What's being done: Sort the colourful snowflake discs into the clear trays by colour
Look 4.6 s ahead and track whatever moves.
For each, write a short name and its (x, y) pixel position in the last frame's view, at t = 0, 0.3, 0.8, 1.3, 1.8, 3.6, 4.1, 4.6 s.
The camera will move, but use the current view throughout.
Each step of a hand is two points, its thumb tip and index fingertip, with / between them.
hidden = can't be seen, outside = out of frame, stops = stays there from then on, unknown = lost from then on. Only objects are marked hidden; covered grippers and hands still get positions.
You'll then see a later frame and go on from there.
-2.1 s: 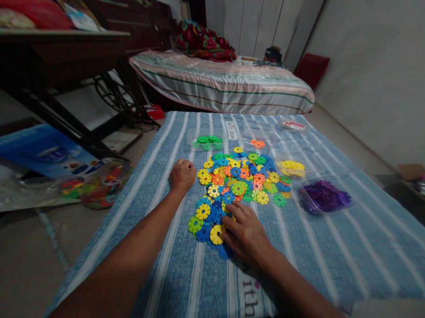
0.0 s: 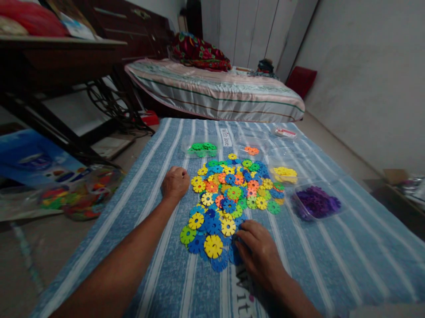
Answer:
clear plastic tray: hidden hidden hidden hidden hidden hidden (316, 166) (326, 178)
right hand: (241, 242)/(234, 238) (241, 243)/(234, 239) (240, 245)/(234, 244) (241, 239)/(234, 238) (224, 196)/(227, 187) (333, 203)/(326, 199) (328, 174)/(325, 174) (351, 211)/(342, 208)

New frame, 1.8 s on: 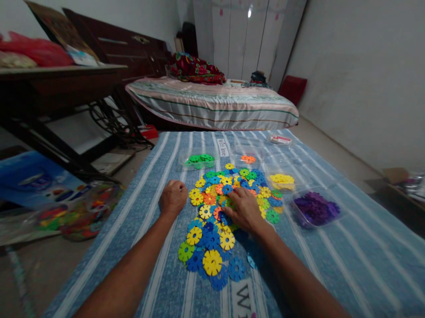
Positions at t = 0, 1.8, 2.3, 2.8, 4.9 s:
clear tray of purple discs: (315, 209) (315, 209) (315, 209) (315, 209) (313, 164)
clear plastic tray: hidden hidden (315, 171) (323, 184) (281, 240)
right hand: (223, 207)/(226, 197) (333, 209)/(326, 205) (328, 178)/(325, 179) (351, 217)/(342, 215) (318, 172)/(314, 171)

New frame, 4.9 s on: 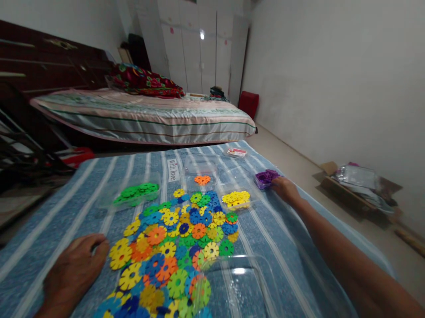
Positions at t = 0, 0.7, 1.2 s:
clear plastic tray: (236, 288) (236, 288) outside
right hand: (274, 186)/(271, 185) (258, 262)/(254, 255) (266, 302)/(267, 317)

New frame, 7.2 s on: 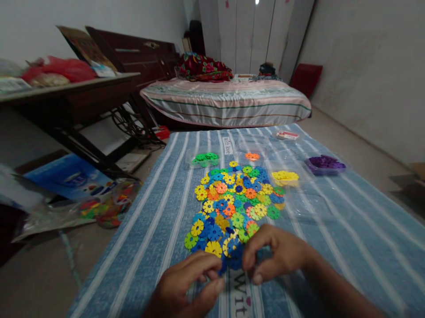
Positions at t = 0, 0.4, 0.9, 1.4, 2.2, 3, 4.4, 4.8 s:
left hand: (217, 275)/(220, 271) (217, 247)/(221, 241) (242, 238)/(241, 217) (219, 226)/(221, 223) (222, 222)/(225, 211) (202, 212)/(201, 206) (195, 182)/(189, 177) (195, 181)/(188, 176)
right hand: (257, 297)/(245, 277) outside outside (248, 307)/(223, 309) (236, 220)/(230, 224) (208, 261)/(209, 255) (246, 232)/(240, 230) (272, 219)/(266, 220)

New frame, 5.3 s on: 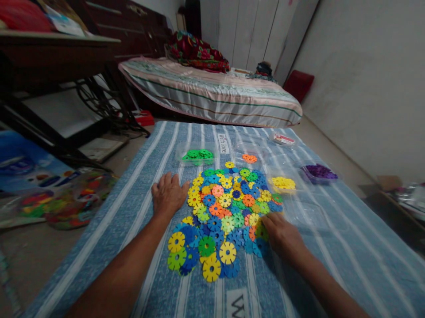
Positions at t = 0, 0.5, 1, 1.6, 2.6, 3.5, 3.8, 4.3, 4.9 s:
green snowflake disc: (207, 246) (207, 246) (207, 246) (207, 246) (207, 246) (219, 245) hidden hidden hidden
right hand: (271, 227)/(261, 224) (244, 188)/(238, 188) (232, 185)/(229, 189) (242, 226)/(240, 220) (222, 192)/(222, 195) (217, 253)/(216, 254) (217, 199)/(219, 200) (196, 217)/(195, 218) (211, 248)/(206, 239)

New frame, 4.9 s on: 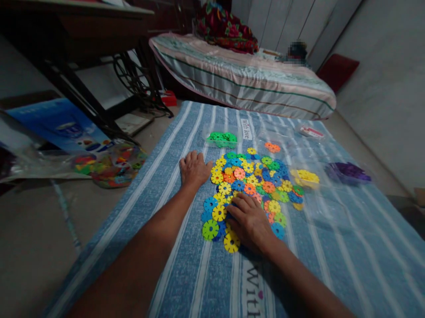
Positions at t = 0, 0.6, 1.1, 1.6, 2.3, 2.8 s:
orange snowflake disc: hidden (256, 186) (254, 185) (253, 189) (340, 207) (340, 207)
right hand: (228, 219)/(224, 211) (257, 225)/(250, 213) (253, 192)/(254, 190) (258, 187)/(255, 195) (294, 207)/(290, 208) (276, 223)/(273, 219)

